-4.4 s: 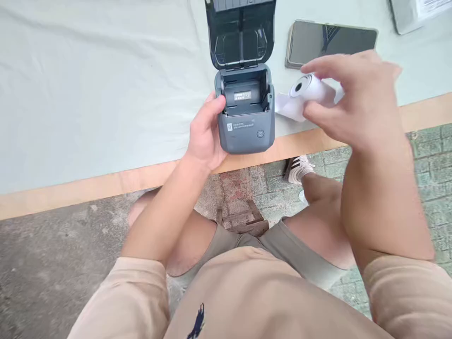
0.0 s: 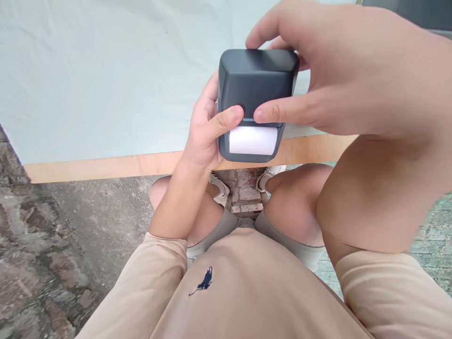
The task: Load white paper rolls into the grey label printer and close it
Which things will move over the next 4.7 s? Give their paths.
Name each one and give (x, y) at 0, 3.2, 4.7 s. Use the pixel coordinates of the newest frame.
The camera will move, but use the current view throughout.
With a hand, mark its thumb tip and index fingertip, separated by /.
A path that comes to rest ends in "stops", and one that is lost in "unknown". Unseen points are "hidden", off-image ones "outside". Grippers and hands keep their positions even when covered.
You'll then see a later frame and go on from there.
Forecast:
grey label printer: (256, 104) (248, 107) (247, 107)
white paper roll with small core: hidden (365, 144) (255, 145)
left hand: (243, 108)/(247, 74) (224, 92)/(229, 71) (213, 88)/(232, 79)
right hand: (259, 116)/(253, 63) (329, 158)/(345, 107) (260, 86)/(264, 17)

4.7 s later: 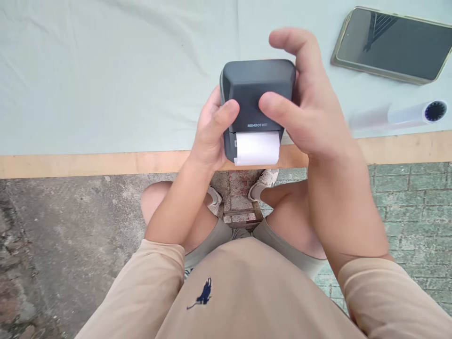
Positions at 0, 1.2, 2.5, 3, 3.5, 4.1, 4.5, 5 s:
grey label printer: (256, 108) (250, 107) (249, 105) (250, 104) (254, 108) (258, 113) (263, 116) (262, 118)
white paper roll with small core: (257, 146) (251, 93) (340, 98) stops
white paper roll with wide black core: (417, 115) hidden hidden outside hidden (263, 115) (268, 118) (255, 154)
left hand: (230, 88)/(246, 83) (223, 92)/(241, 93) (223, 91)/(242, 90) (226, 91)/(245, 85) unknown

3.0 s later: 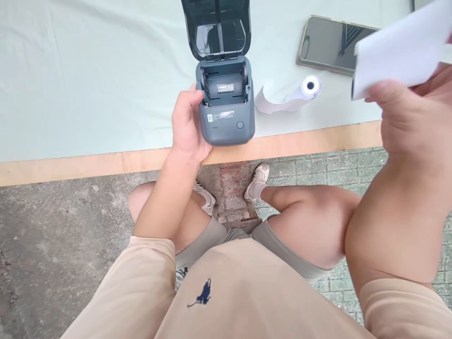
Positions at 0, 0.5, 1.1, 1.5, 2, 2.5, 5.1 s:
grey label printer: (225, 99) (228, 102) (232, 106) (236, 108) (233, 109) (232, 110) (231, 106)
white paper roll with wide black core: (399, 55) (256, 108) (232, 103) (237, 106) (229, 137) (228, 136) hidden
right hand: (350, 99)/(375, 55) (248, 140)/(258, 89) (237, 107)/(239, 85) (256, 89)/(260, 29) (242, 117)/(238, 56) (247, 109)/(236, 70) unknown

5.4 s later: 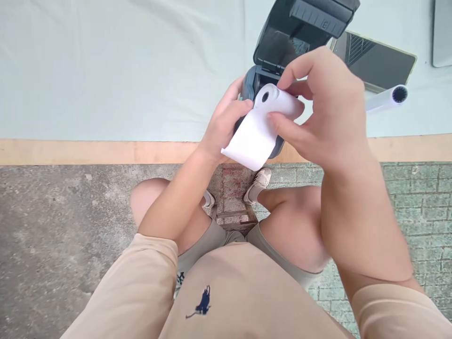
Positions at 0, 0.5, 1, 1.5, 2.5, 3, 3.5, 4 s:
grey label printer: (264, 104) (264, 106) (268, 107) (263, 106) (261, 104) (269, 110) (255, 95) (258, 96)
white paper roll with small core: (277, 104) (268, 101) (274, 103) (260, 135) (265, 95) (277, 115) (353, 93) (322, 111)
left hand: (251, 101)/(261, 78) (248, 92)/(259, 75) (249, 89)/(263, 82) (255, 95)/(256, 81) (242, 89)/(256, 86) (266, 102)/(266, 89) (242, 81)/(255, 77) (244, 81)/(254, 76)
right hand: (277, 116)/(280, 96) (275, 118)/(279, 97) (330, 72)/outside (258, 111)/(280, 57) (286, 99)/(280, 94) (282, 119)/(280, 119) (338, 117)/(344, 78) (361, 115)/(353, 95)

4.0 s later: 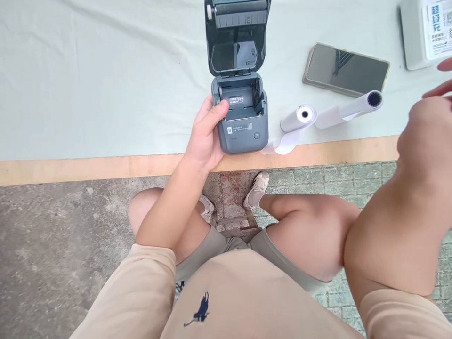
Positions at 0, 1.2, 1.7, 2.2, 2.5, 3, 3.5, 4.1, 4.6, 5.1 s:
grey label printer: (240, 110) (249, 118) (254, 122) (251, 123) (253, 123) (252, 119) (256, 126) (247, 116) (249, 116) (251, 117)
white paper roll with wide black core: (360, 106) (253, 114) (253, 147) (254, 147) (254, 146) (257, 115) (261, 124) (366, 88) (355, 110) (356, 111)
left hand: (225, 99)/(236, 93) (238, 108)/(241, 97) (234, 106)/(246, 95) unknown
right hand: (340, 121)/(332, 103) (260, 126)/(259, 116) (303, 92)/(315, 36) (258, 127)/(261, 91) (267, 123)/(271, 89) (284, 102)/(282, 104) (267, 130)/(264, 125) (346, 109)/(356, 90) (343, 127)/(353, 98) (293, 126)/(294, 113)

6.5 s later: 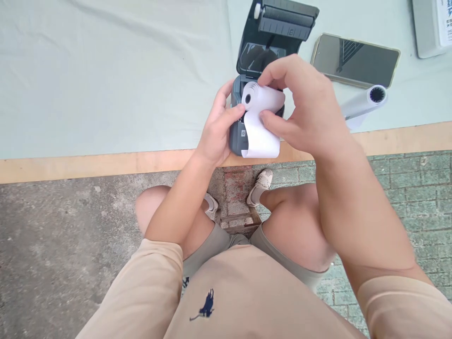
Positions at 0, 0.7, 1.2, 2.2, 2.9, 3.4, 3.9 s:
white paper roll with small core: (263, 99) (260, 108) (263, 143) (256, 142) (261, 117) (352, 76) (321, 99)
left hand: (241, 102)/(245, 82) (249, 113)/(243, 80) (249, 103)/(247, 82) (236, 102)/(241, 76) (246, 112)/(253, 83) (236, 102)/(245, 80) (241, 101)/(248, 77)
right hand: (268, 113)/(262, 94) (263, 124)/(263, 120) (275, 101)/(271, 73) (274, 123)/(280, 68) (271, 121)/(272, 116) (339, 102)/(341, 69) unknown

